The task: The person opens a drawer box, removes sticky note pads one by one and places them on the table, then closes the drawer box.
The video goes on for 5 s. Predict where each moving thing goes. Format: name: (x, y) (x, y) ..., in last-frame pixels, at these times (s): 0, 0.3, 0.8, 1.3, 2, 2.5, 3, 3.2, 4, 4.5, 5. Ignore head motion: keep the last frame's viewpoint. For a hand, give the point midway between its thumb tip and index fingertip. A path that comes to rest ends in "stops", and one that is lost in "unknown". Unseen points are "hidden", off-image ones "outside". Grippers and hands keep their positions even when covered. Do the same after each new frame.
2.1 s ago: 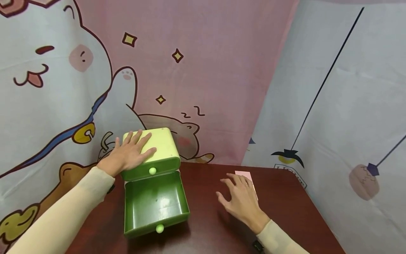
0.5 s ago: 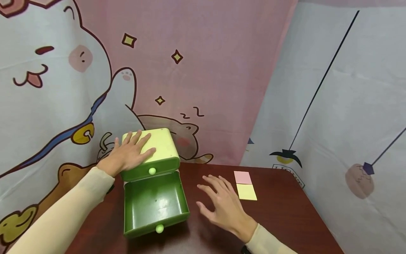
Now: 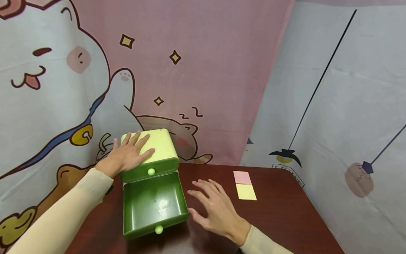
green drawer with round knob: (155, 206) (155, 206) (155, 206) (155, 206) (155, 206) (155, 206) (152, 207) (152, 207) (151, 200) (150, 195) (149, 192)
right hand: (194, 201) (187, 208) (176, 217) (169, 225) (161, 230) (159, 230) (158, 229) (157, 228) (158, 211) (157, 201) (154, 195)

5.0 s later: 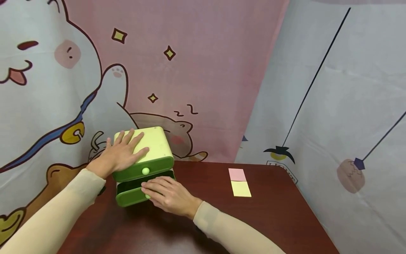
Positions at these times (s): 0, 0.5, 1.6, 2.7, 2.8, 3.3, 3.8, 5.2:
right hand: (149, 194) (149, 188) (147, 185) (148, 187) (148, 187) (150, 196) (149, 206) (151, 198)

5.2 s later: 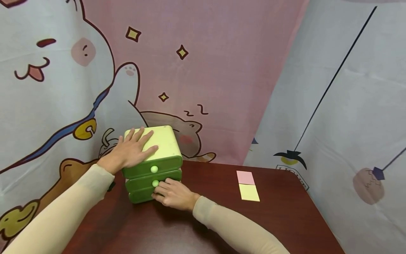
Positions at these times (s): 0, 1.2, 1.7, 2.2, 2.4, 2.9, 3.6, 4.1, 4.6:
green drawer with round knob: (151, 195) (152, 199) (154, 202) (155, 205) (155, 207) (157, 210) (158, 214) (159, 217) (159, 218)
right hand: (159, 197) (160, 203) (162, 208) (163, 216) (164, 220) (164, 229) (167, 237) (168, 243) (167, 248)

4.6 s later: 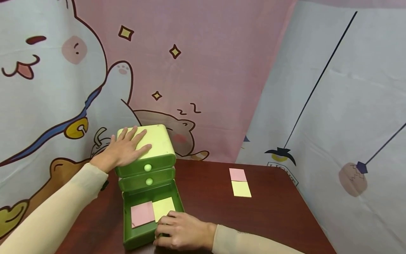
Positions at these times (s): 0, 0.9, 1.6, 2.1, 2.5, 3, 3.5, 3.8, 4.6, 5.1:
pink sticky note pad: (143, 214) (143, 214) (143, 214) (143, 214) (143, 214) (141, 216) (142, 216) (142, 215) (143, 209) (153, 206)
right hand: (161, 243) (155, 227) (152, 211) (145, 217) (143, 217) (143, 221) (142, 221) (142, 222) (144, 216) (153, 212)

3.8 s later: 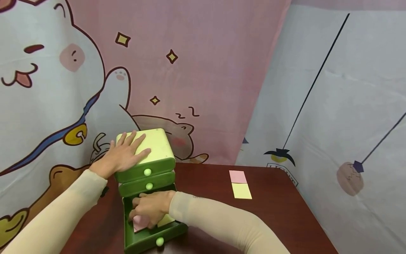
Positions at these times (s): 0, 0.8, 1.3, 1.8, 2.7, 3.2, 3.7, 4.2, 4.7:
pink sticky note pad: (142, 221) (143, 214) (153, 211) (164, 207) (188, 192) (207, 180) (223, 176) (238, 176) (248, 174)
right hand: (143, 227) (145, 221) (153, 217) (165, 212) (191, 198) (210, 185) (226, 180) (242, 179) (251, 176)

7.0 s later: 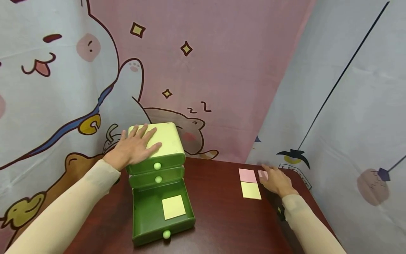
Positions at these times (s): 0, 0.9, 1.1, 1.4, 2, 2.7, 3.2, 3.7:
right hand: (267, 172) (251, 174) (245, 176) (237, 177) (217, 179) (202, 187) (191, 199) (182, 207)

